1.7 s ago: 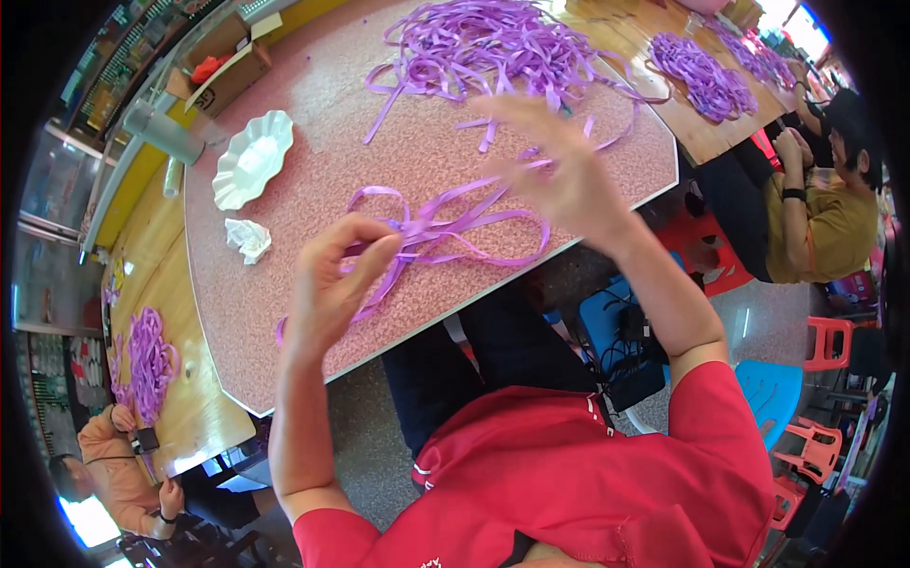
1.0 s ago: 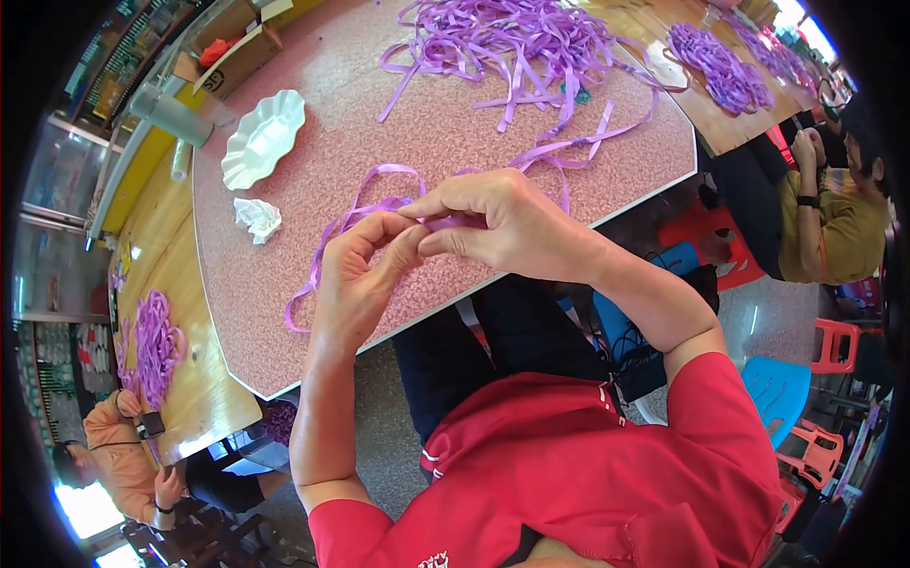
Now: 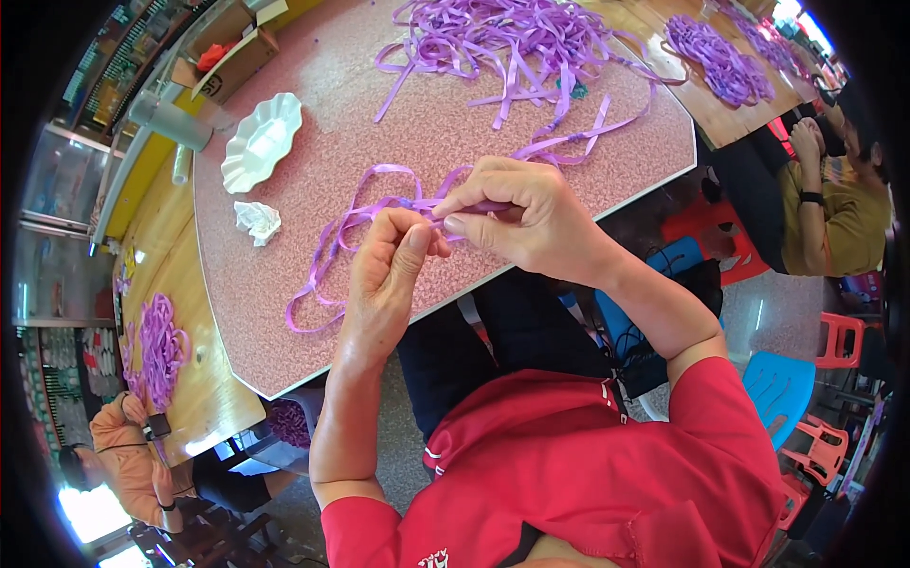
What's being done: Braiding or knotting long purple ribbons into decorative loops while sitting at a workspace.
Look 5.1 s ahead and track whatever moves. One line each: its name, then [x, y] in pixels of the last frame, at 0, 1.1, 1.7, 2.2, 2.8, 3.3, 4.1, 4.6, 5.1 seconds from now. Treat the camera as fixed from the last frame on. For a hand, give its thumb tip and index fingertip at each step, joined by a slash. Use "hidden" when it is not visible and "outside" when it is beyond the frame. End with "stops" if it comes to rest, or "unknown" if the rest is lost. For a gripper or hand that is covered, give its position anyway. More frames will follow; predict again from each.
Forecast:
left hand: [424, 229]/[434, 233] [443, 250]/[434, 245] [404, 219]/[419, 214] [423, 225]/[421, 213] [427, 224]/[417, 217] [439, 228]/[424, 219] [440, 223]/[429, 210] [437, 228]/[436, 218] [429, 227]/[420, 219]
right hand: [460, 224]/[447, 210] [449, 220]/[445, 231] [451, 230]/[442, 221] [454, 217]/[451, 204] [453, 209]/[442, 218] [453, 210]/[446, 218] [458, 205]/[448, 214] [449, 201]/[445, 218] [445, 208]/[439, 220]

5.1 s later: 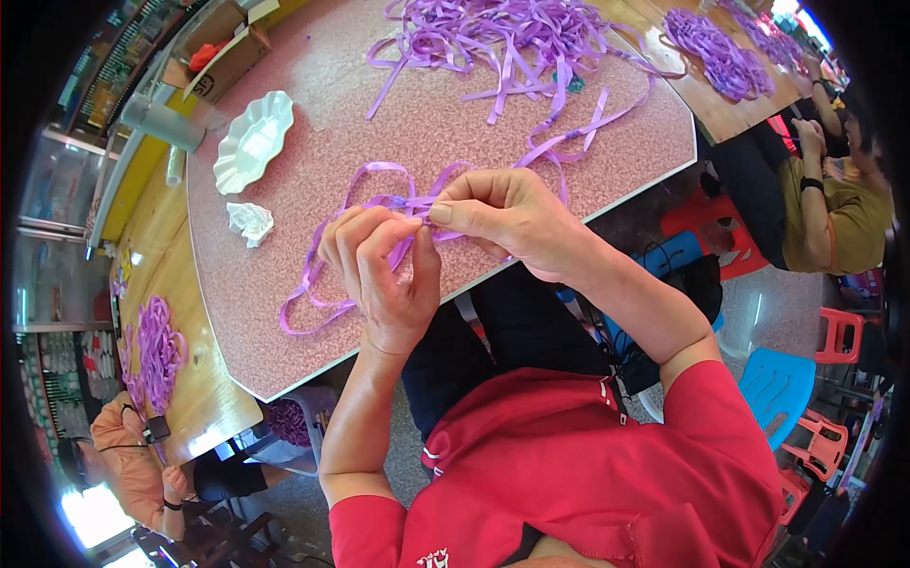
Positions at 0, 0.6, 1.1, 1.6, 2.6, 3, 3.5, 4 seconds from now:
purple ribbon with beaded ends: [427, 219] [433, 221] [437, 221] [435, 222] [434, 227] [439, 228] [426, 217] [455, 205]
left hand: [422, 227]/[411, 220] [441, 232]/[421, 221] [432, 231]/[420, 226] [433, 229]/[420, 229] [430, 234]/[425, 233] [433, 241]/[419, 213] [411, 286]/[410, 283] [410, 260]/[423, 260]
right hand: [437, 208]/[431, 220] [445, 215]/[439, 217] [458, 222]/[446, 212] [460, 226]/[444, 211] [460, 232]/[439, 214] [465, 234]/[461, 222] [460, 273]/[464, 264] [513, 208]/[501, 190]

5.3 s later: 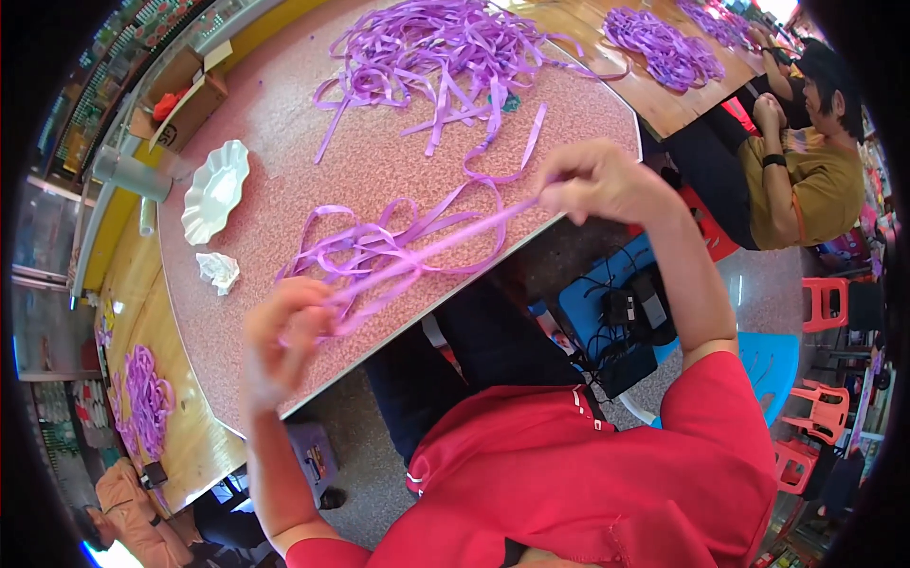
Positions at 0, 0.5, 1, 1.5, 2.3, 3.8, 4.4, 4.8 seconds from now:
purple ribbon with beaded ends: [434, 248] [374, 216] [392, 212] [399, 221] [398, 222] [387, 223] [389, 182] [400, 175]
left hand: [327, 315]/[330, 314] [180, 350]/[196, 360] [414, 316]/[439, 277] [495, 208]/[542, 173] [476, 226]/[501, 213] [475, 213]/[496, 208] [396, 186]/[425, 168] [273, 212]/[289, 194]
right hand: [546, 201]/[542, 201] [605, 113]/[599, 117] [569, 146]/[552, 134] [519, 248]/[518, 214] [513, 247]/[517, 223] [500, 236]/[502, 211] [618, 206]/[601, 189] [698, 170]/[681, 149]

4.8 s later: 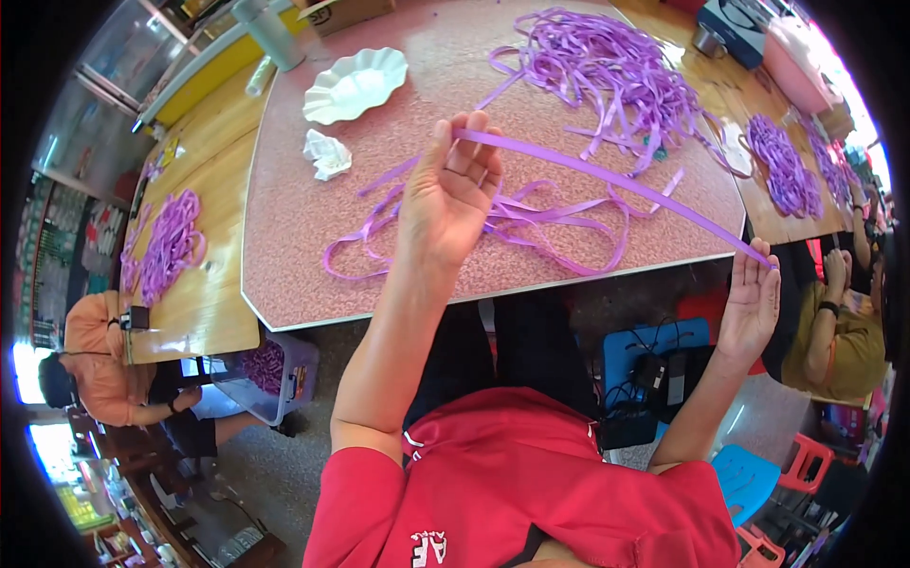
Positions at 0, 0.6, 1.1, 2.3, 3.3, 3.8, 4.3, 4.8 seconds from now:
purple ribbon with beaded ends: [569, 160] [573, 211] [637, 243] [551, 197] [562, 238] [564, 248] [561, 251] [565, 256]
left hand: [438, 127]/[459, 120] [315, 176]/[329, 168] [680, 376]/[700, 311] [321, 162]/[357, 141] [566, 260]/[568, 241] [548, 250]/[551, 232] [548, 262]/[550, 240] [554, 268]/[561, 251]
right hand: [778, 280]/[774, 258] [779, 260]/[775, 251] [741, 287]/[749, 257] [794, 253]/[790, 242] [570, 249]/[567, 238] [585, 256]/[580, 224] [582, 258]/[578, 239] [587, 259]/[576, 244]

